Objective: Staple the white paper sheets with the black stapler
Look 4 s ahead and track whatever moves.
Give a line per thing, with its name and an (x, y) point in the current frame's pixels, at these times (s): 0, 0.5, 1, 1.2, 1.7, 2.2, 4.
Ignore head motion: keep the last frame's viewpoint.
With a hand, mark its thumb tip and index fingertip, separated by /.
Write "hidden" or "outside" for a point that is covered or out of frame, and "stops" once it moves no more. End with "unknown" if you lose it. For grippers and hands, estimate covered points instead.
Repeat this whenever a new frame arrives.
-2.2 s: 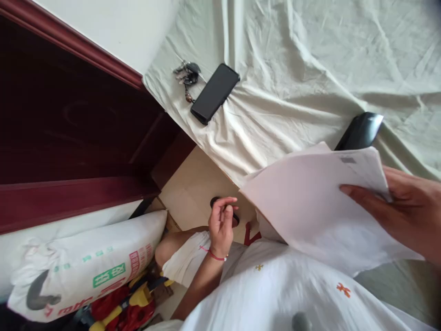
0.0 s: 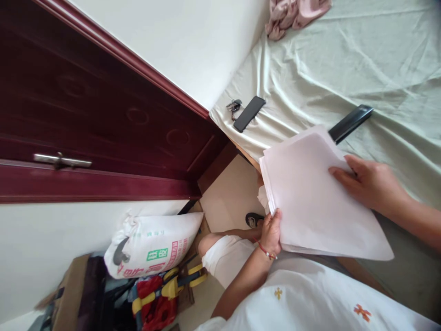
stack of white paper sheets: (317, 198) (322, 196) (323, 197) (326, 198) (324, 200) (323, 202) (325, 205)
left hand: (280, 207)/(284, 208) (279, 212)/(279, 212) (281, 213)/(281, 209) (281, 212)/(280, 209) (277, 211)/(276, 209) (284, 212)/(283, 207) unknown
right hand: (331, 169)/(348, 176) (341, 171)/(347, 172) (343, 168)/(352, 172) (341, 170)/(361, 176) (346, 170)/(366, 177) (349, 167)/(345, 164) (344, 170)/(339, 169)

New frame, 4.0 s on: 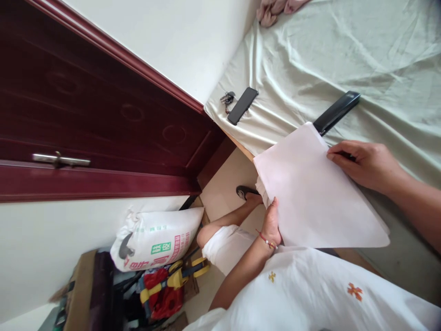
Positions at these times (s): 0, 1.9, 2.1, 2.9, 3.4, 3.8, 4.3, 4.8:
stack of white paper sheets: (314, 191) (320, 172) (322, 175) (328, 166) (328, 168) (325, 163) (307, 158) (300, 146)
right hand: (330, 157)/(327, 156) (335, 139)/(328, 149) (332, 142)/(326, 150) (341, 125)/(341, 136) (340, 126)/(342, 138) (337, 131)/(345, 138) (347, 129)/(334, 143) (342, 152)/(328, 145)

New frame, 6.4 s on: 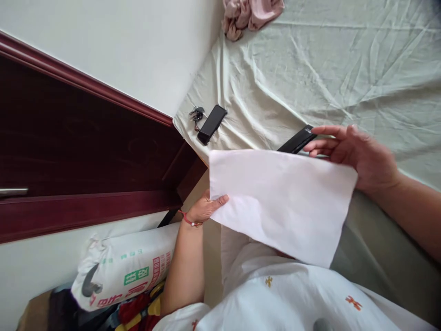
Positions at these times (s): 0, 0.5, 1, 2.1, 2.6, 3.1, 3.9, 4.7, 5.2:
stack of white paper sheets: (284, 200) (295, 201) (303, 208) (307, 192) (312, 195) (318, 199) (314, 191) stops
black stapler: (297, 142) (297, 142) (297, 142) (230, 151) (236, 150) stops
left hand: (229, 195)/(232, 190) (243, 189)/(244, 193) (278, 134)/(265, 144) (233, 146)/(231, 161) (227, 157)/(230, 166) (239, 167)/(239, 177) (244, 170)/(238, 172) (232, 172)/(235, 154) (232, 178)/(240, 158)
right hand: (345, 127)/(313, 134) (308, 178)/(308, 179) (306, 182)/(321, 185) (304, 159)/(307, 164) unknown

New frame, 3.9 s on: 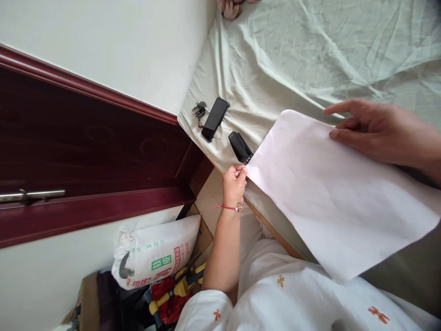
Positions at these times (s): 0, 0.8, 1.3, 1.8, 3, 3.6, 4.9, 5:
stack of white paper sheets: (331, 188) (333, 186) (332, 186) (329, 178) (328, 182) stops
left hand: (250, 166)/(244, 169) (237, 170)/(239, 150) (238, 175)/(246, 154) (241, 171)/(227, 153) (252, 179)/(247, 179) (250, 177)/(247, 181) (243, 176)/(245, 182) (242, 176)/(245, 184)
right hand: (327, 134)/(320, 117) (336, 139)/(319, 140) (336, 141)/(320, 141) (325, 141)/(320, 119) (328, 144)/(333, 144) (327, 138)/(334, 140) (328, 135)/(331, 135) (327, 136)/(330, 136)

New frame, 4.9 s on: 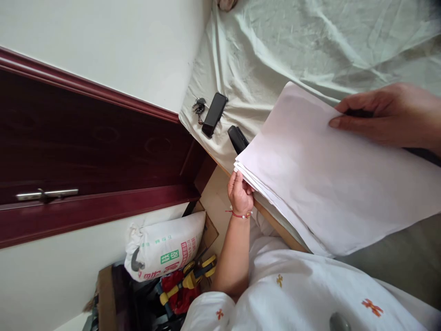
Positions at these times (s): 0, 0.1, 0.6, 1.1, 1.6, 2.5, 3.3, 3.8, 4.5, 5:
stack of white paper sheets: (327, 172) (327, 172) (328, 177) (330, 184) (331, 181) (330, 176) (329, 177) (330, 179) (329, 169) (330, 172)
left hand: (241, 170)/(244, 176) (240, 170)/(244, 178) (240, 170)/(242, 180) (241, 171)/(241, 179) (239, 170)/(241, 179) (241, 172)/(242, 170) (237, 171)/(245, 164) stops
right hand: (327, 123)/(332, 124) (326, 125)/(330, 126) (328, 129)/(331, 130) (329, 133)/(329, 134) (328, 131)/(328, 132) (331, 125)/(330, 127) (331, 126)/(330, 128) (329, 130)/(325, 126) (331, 128)/(336, 124) (334, 123)/(338, 122)

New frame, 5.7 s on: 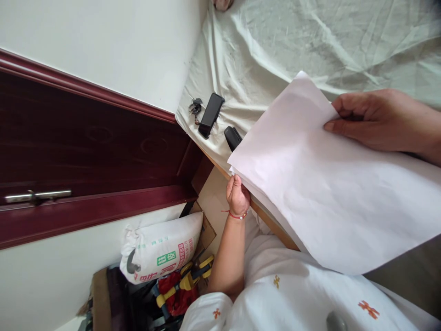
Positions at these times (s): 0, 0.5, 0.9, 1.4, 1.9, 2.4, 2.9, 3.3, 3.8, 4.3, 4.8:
left hand: (236, 175)/(241, 167) (239, 177)/(243, 172) (238, 176)/(242, 173) (239, 173)/(240, 169) (236, 173)/(242, 168) (234, 172)/(241, 166) (230, 171)/(236, 163) (229, 168)/(236, 161) (229, 166)/(234, 157) stops
right hand: (325, 127)/(327, 125) (323, 129)/(324, 127) (323, 129)/(326, 126) (320, 128)/(328, 129) (320, 127)/(332, 133) (319, 127)/(330, 134) (319, 130)/(334, 135) (319, 130)/(329, 135) (321, 130)/(326, 134) (319, 133)/(330, 137) (324, 124)/(329, 125)

